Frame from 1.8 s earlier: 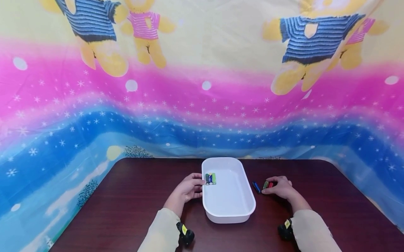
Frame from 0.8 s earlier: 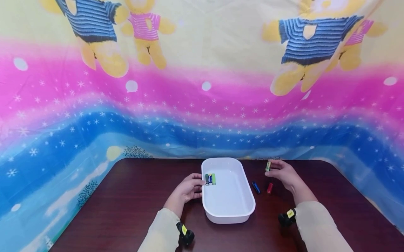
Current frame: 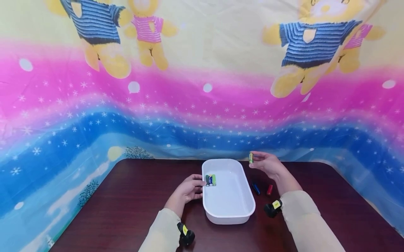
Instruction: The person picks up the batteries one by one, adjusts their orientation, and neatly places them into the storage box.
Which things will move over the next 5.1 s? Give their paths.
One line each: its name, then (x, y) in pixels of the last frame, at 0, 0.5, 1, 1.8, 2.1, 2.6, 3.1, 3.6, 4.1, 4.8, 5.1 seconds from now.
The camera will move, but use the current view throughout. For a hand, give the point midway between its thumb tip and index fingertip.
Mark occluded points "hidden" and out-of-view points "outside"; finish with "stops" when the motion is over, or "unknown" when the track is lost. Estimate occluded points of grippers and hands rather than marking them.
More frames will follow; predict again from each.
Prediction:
green battery: (251, 158) (241, 158) (233, 160) (218, 167) (217, 172) (218, 176) (218, 178) stops
right hand: (253, 159) (244, 159) (235, 161) (219, 168) (219, 174) (221, 179) stops

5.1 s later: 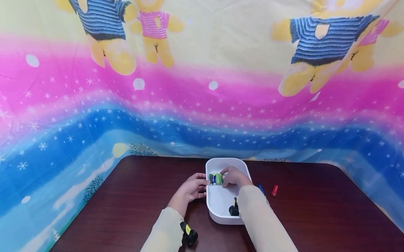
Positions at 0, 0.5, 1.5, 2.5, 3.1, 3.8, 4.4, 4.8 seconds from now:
blue battery: (261, 188) (261, 188) (261, 188) (261, 188) (261, 188) (260, 189) (265, 177) (265, 174)
right hand: (224, 181) (224, 181) (232, 176) (240, 161) (265, 189) (264, 193) (267, 180) (266, 176)

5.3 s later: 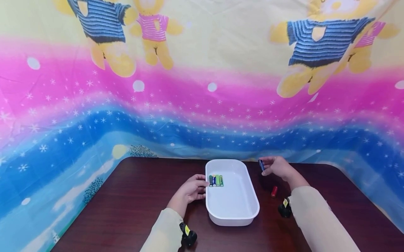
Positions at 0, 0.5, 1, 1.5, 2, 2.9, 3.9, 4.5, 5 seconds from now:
blue battery: (261, 166) (254, 160) (240, 157) (232, 160) (227, 167) (225, 175) (224, 180) stops
right hand: (262, 167) (255, 161) (242, 157) (234, 161) (229, 169) (228, 178) (227, 182) (229, 182) (238, 160)

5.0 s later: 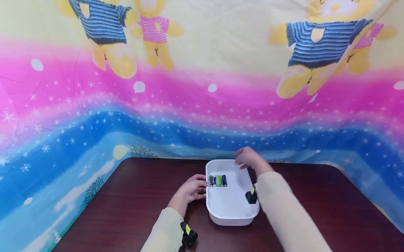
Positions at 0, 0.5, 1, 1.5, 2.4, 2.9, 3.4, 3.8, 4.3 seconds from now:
red battery: (274, 190) (274, 190) (274, 190) (274, 190) (275, 190) (274, 180) (267, 166) (256, 159) (245, 158)
right hand: (238, 160) (277, 176) (277, 188) (277, 193) (277, 193) (275, 183) (268, 167) (257, 160) (246, 159)

